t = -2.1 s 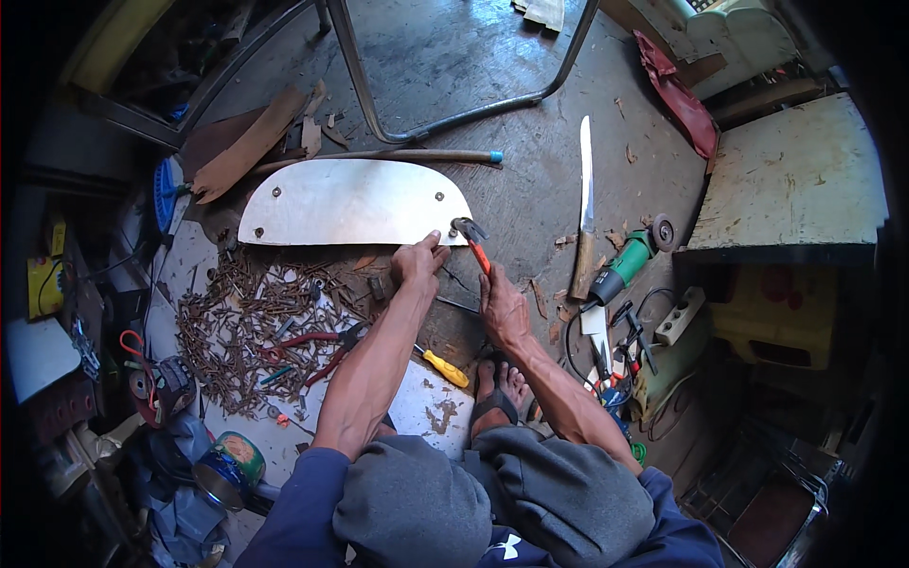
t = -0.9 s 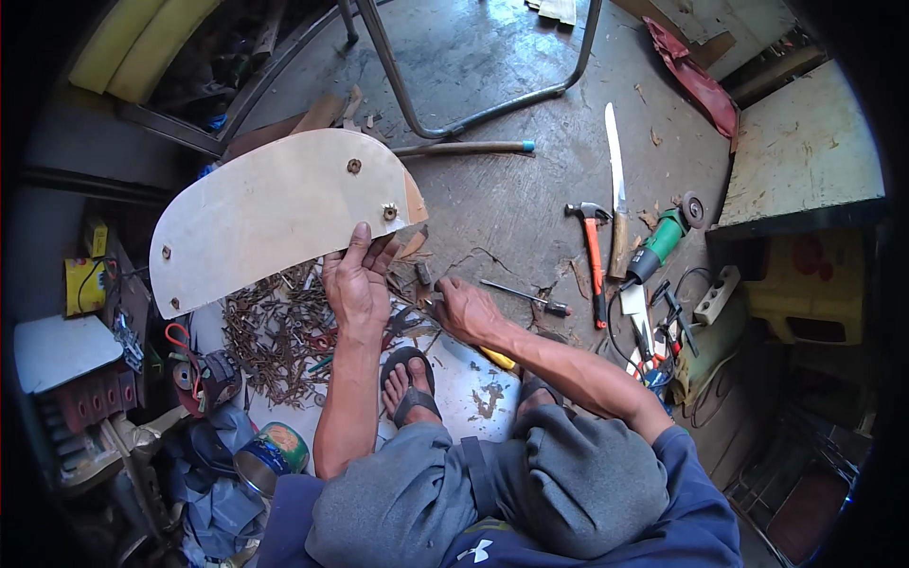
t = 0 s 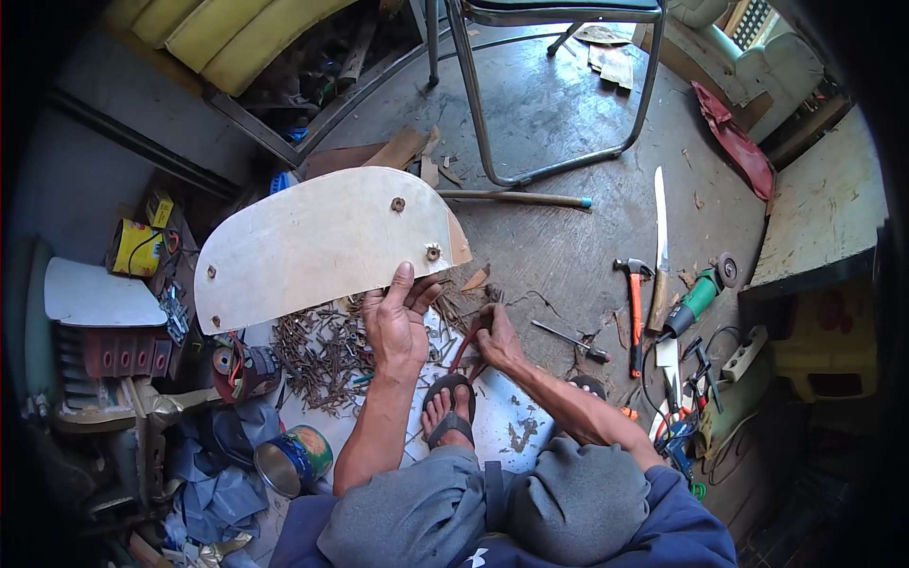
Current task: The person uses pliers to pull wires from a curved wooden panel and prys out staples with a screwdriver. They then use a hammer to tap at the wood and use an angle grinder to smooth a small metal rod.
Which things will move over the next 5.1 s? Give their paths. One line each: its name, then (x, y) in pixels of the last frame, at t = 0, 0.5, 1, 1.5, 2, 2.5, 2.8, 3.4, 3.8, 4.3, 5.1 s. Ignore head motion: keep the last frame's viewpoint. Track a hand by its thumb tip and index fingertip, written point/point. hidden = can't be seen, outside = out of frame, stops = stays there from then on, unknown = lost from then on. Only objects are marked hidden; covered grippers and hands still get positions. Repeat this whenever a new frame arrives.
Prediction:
curved wooden panel: (327, 241) (314, 244) (301, 260) (305, 267) (320, 278) (311, 218) (368, 207) (397, 190) (395, 187) (336, 236) (334, 256)
red-handled pliers: (476, 335) (483, 314) (450, 291) (451, 285) (464, 289) (500, 296) (487, 310) (486, 322) (487, 317) (479, 315) (477, 297)
left hand: (403, 266)/(402, 257) (390, 265)/(388, 254) (404, 269)/(394, 257) (413, 271)/(400, 255) (427, 278)/(408, 258) (406, 273)/(399, 255) (426, 281)/(424, 265) (437, 286)/(433, 272) (448, 292)/(436, 264) (438, 277)/(418, 258) (454, 276)/(438, 260)
right hand: (478, 330)/(483, 305) (471, 336)/(465, 307) (445, 325)/(448, 282) (449, 319)/(453, 282) (460, 321)/(467, 309) (498, 326)/(501, 287) (497, 334)/(494, 290) (493, 348)/(490, 313) (501, 341)/(495, 308) (475, 343)/(479, 302) (469, 327)/(483, 284)

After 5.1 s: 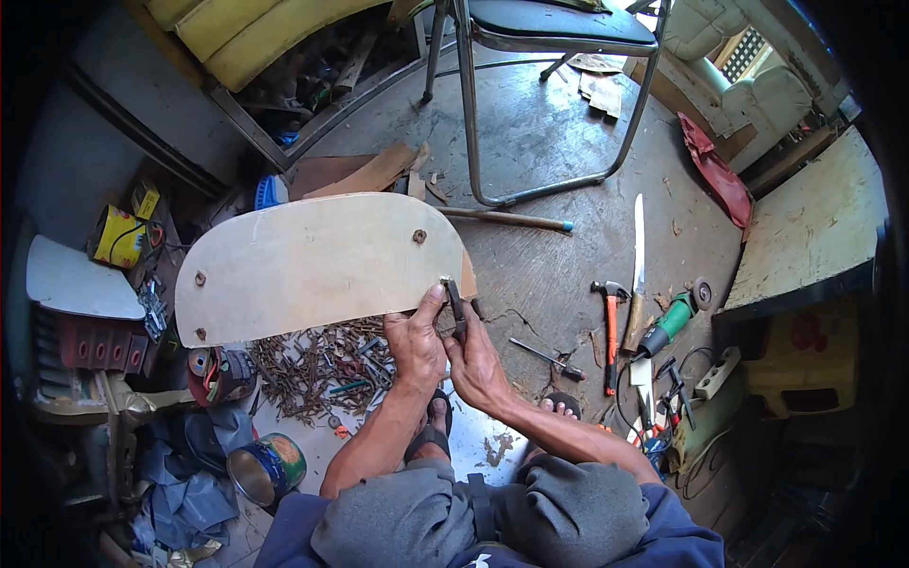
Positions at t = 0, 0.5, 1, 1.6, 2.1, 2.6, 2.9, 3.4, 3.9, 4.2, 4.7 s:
curved wooden panel: (321, 264) (331, 277) (422, 232) (334, 287) (325, 310) (345, 305) (362, 306) (383, 304) (387, 309) (398, 309) (401, 317)
red-handled pliers: (457, 312) (460, 313) (495, 301) (371, 393) (356, 425) (351, 439) (362, 433) (371, 427) (372, 430) (373, 432) (375, 451)
yellow-handled screwdriver: (496, 392) (496, 392) (496, 392) (496, 392) (496, 392) (496, 392) (496, 392) (498, 403) (472, 417) (477, 412) (481, 421)
dark-handled screwdriver: (548, 358) (548, 358) (548, 358) (544, 355) (529, 346) (430, 390) (528, 339) (511, 332) stops
left hand: (438, 290)/(423, 274) (441, 295)/(427, 281) (521, 330)/(507, 316) (388, 391)/(395, 398) (377, 430)/(377, 445) (377, 449)/(372, 469) (387, 442)/(377, 465) (397, 440)/(380, 462) (400, 444)/(382, 464) (402, 452)/(386, 467) (406, 470)/(388, 475)
right hand: (450, 341)/(465, 301) (459, 342)/(466, 305) (486, 333)/(517, 287) (548, 390)/(559, 349) (547, 372)/(542, 363) (484, 402)/(460, 381) (524, 377)/(532, 352) (518, 416)/(511, 398) (496, 428)/(486, 411) (499, 415)/(487, 415) (502, 418)/(495, 424)

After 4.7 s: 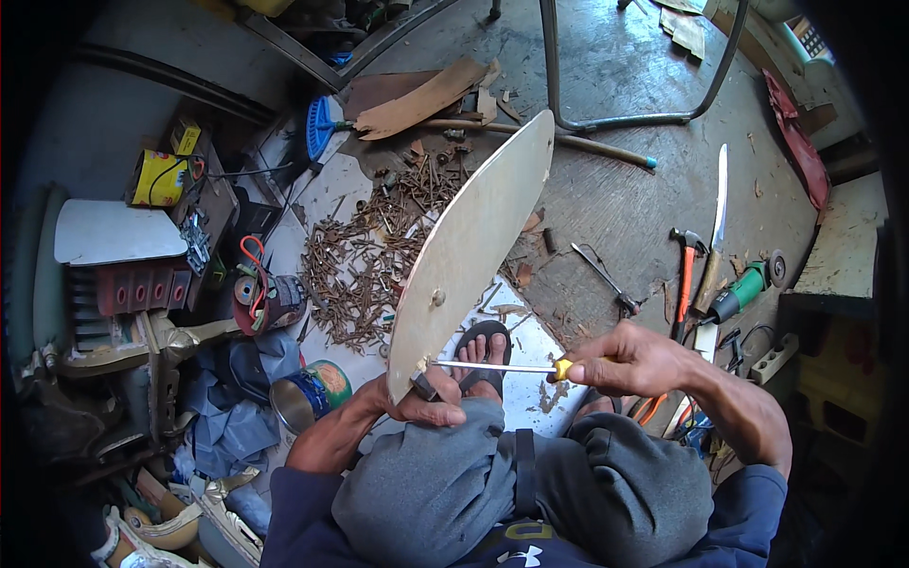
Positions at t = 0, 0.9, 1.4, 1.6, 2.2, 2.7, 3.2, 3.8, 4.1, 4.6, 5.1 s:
curved wooden panel: (469, 241) (477, 233) (492, 227) (491, 225) (485, 218) (510, 214) (532, 219) (621, 182) (631, 178) (628, 170) (607, 179)
red-handled pliers: (426, 389) (431, 366) (441, 351) (443, 350) (443, 343) (441, 339) (460, 334) (459, 324) (429, 274) hidden hidden
yellow-handled screwdriver: (547, 369) (556, 355) (562, 321) (549, 320) (566, 294) (514, 284) (542, 296) (627, 255) (623, 256) (616, 257) (608, 256)
left hand: (456, 413)/(436, 415) (463, 397)/(450, 411) (465, 376)/(442, 397) (466, 372)/(444, 395) (459, 350)/(447, 384) (447, 353)/(445, 375) (456, 338)/(463, 363) (468, 308)/(482, 318) (448, 266)/(430, 251) (516, 250)/(497, 225) (499, 253)/(502, 231)
right hand: (572, 371)/(561, 375) (586, 373)/(566, 339) (581, 340)/(581, 307) (570, 336)/(571, 302) (541, 305)/(542, 284) (496, 287)/(502, 267) (526, 258)/(517, 278) (604, 217)/(604, 233) (602, 223)/(601, 239) (583, 231)/(583, 252) (575, 231)/(575, 246)

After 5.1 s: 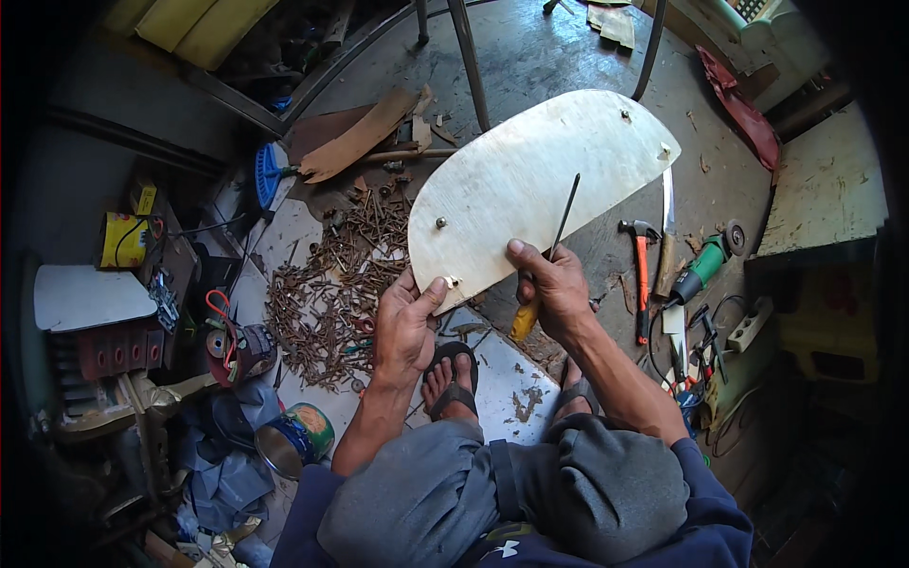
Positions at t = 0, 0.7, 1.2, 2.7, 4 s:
curved wooden panel: (537, 187) (540, 181) (545, 188) (613, 194) (617, 187)
orange-handled claw hammer: (642, 273) (642, 273) (642, 273) (643, 268) (583, 233)
yellow-handled screwdriver: (548, 263) (549, 265) (550, 266) (625, 350) hidden
left hand: (442, 278)/(443, 257) (452, 284)/(461, 277) (452, 281)/(464, 277) (546, 243)/(552, 225) (548, 246)/(549, 232)
right hand: (511, 244)/(517, 258) (515, 245)/(517, 262) (515, 248)/(518, 264) (637, 300)/(647, 294) (599, 285)/(598, 246)

